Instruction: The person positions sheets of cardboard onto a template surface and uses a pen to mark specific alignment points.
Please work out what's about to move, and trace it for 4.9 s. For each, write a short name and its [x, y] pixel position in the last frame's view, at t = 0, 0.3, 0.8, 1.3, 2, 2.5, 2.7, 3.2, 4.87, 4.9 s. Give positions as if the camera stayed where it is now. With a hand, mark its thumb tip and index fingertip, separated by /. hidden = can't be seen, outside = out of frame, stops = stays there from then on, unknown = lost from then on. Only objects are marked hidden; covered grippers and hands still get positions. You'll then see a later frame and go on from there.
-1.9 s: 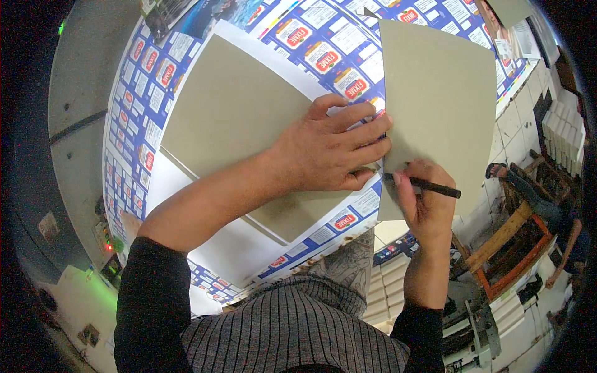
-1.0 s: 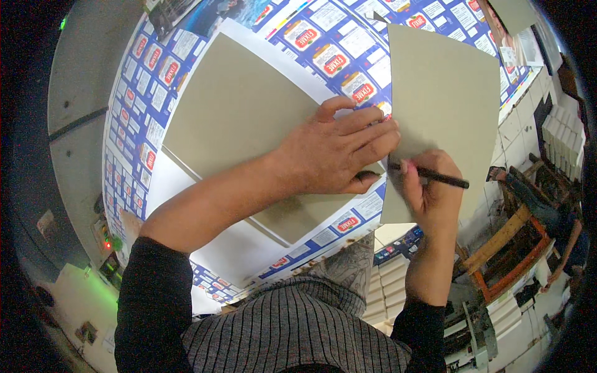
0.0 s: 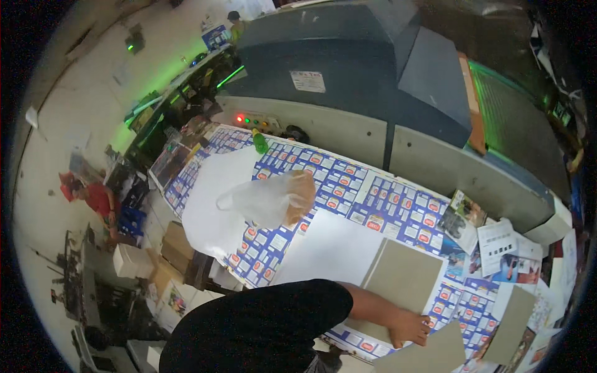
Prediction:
grey cardboard sheet: [427, 356] [433, 358] [483, 361] [461, 367] outside [383, 269] [373, 264] [290, 240] [331, 256] [332, 256]
black pen: hidden hidden hidden hidden hidden [413, 312] [407, 309] [427, 323] stops
large white paper sheet: [353, 266] [353, 266] [353, 266] [353, 266] [353, 266] [353, 266] [353, 266] [353, 266] [363, 274] [364, 273]
left hand: [397, 345]/[420, 342] [406, 352]/[432, 341] [342, 346]/[350, 329] [288, 308]/[285, 292] [291, 278]/[292, 267] [334, 286]/[341, 283] [319, 284]/[324, 280] [253, 267]/[260, 263] [297, 267]/[304, 266] [297, 267]/[304, 266]
right hand: outside outside outside outside outside [416, 293]/[421, 291] [407, 291]/[411, 286] [418, 311]/[428, 305] [426, 321]/[435, 319] [426, 321]/[435, 319]

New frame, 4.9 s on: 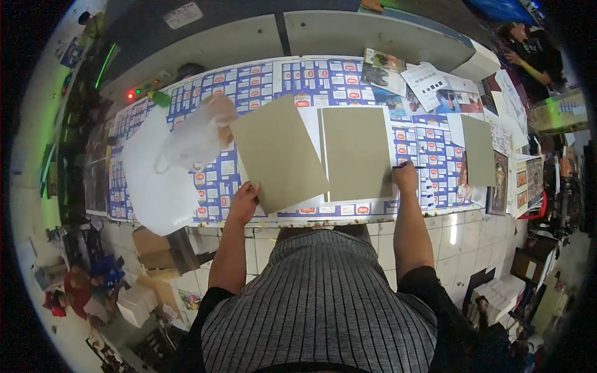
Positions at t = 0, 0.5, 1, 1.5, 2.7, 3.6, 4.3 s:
grey cardboard sheet: [279, 154] [278, 154] [292, 154] [318, 154] [262, 169] [318, 153] [318, 155]
black pen: [402, 167] [402, 167] [424, 175] [410, 167] [438, 174] stops
grey cardboard sheet: [358, 153] [358, 154] [383, 159] [405, 160] stops
large white paper sheet: [317, 149] [317, 150] [341, 158] [368, 158] stops
thin cardboard spine strip: [324, 154] [322, 155] [347, 158] [366, 159] stops
left hand: [256, 182]/[261, 178] [255, 184]/[260, 180] [266, 180]/[269, 175] [286, 174]/[290, 173] [238, 203]/[234, 196] [282, 179]/[276, 175] [296, 182]/[286, 174]
right hand: [397, 167]/[403, 163] [395, 166]/[398, 163] [416, 173]/[417, 168] [396, 165]/[396, 153] [437, 176]/[433, 164] [352, 175]/[357, 157] [354, 190]/[356, 158]

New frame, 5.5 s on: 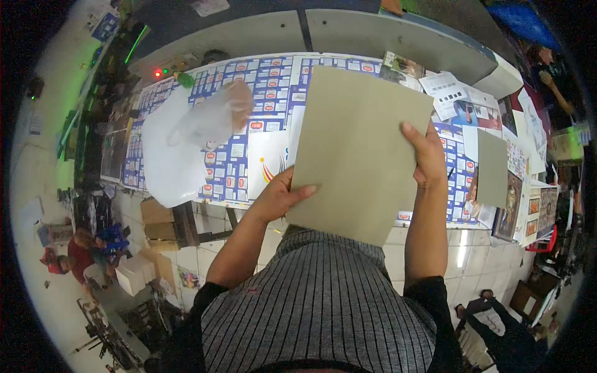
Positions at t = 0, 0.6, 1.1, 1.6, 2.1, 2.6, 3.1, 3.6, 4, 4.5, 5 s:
grey cardboard sheet: [359, 152] [339, 167] [358, 128] [340, 158] [331, 110] [330, 150] stops
left hand: [312, 186]/[313, 163] [311, 144]/[301, 129] [316, 171]/[315, 151] [262, 156]/[278, 143] [274, 139]/[276, 131] [293, 173]/[288, 166] [297, 177]/[291, 170] stops
right hand: [403, 122]/[404, 105] [366, 132]/[373, 113] [398, 107]/[406, 92] [407, 129]/[393, 119] [370, 157]/[375, 136] [361, 189]/[367, 166] [359, 195]/[364, 169] stops

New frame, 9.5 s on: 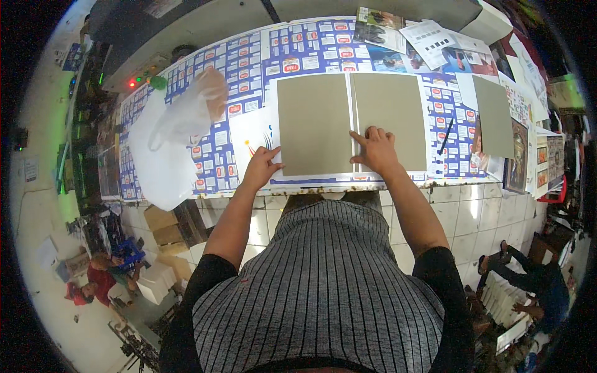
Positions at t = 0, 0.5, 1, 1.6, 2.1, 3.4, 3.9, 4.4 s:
left hand: [282, 165]/[280, 145] [281, 168]/[281, 145] [281, 168]/[282, 146] [281, 168]/[282, 145] [282, 168]/[282, 146] [352, 168]/[350, 133] stops

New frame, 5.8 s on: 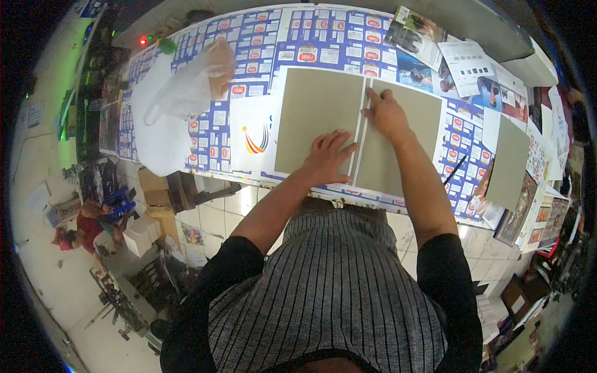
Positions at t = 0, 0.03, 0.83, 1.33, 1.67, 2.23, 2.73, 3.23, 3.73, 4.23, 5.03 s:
left hand: [347, 178]/[354, 143] [346, 177]/[354, 143] [348, 173]/[354, 142] [349, 172]/[355, 141] [349, 175]/[356, 142] [350, 175]/[356, 143] [340, 129]/[332, 104] [339, 125]/[330, 105] [332, 127]/[328, 103] [284, 157]/[283, 124] [345, 107]/[329, 85]
right hand: [366, 108]/[369, 87] [366, 108]/[370, 86] [364, 119]/[368, 85] [363, 117]/[368, 84] [364, 118]/[369, 85] [365, 121]/[361, 85] [364, 121]/[359, 88] [362, 122]/[359, 88] [368, 117]/[362, 83] [370, 114]/[365, 80] [368, 122]/[365, 87]

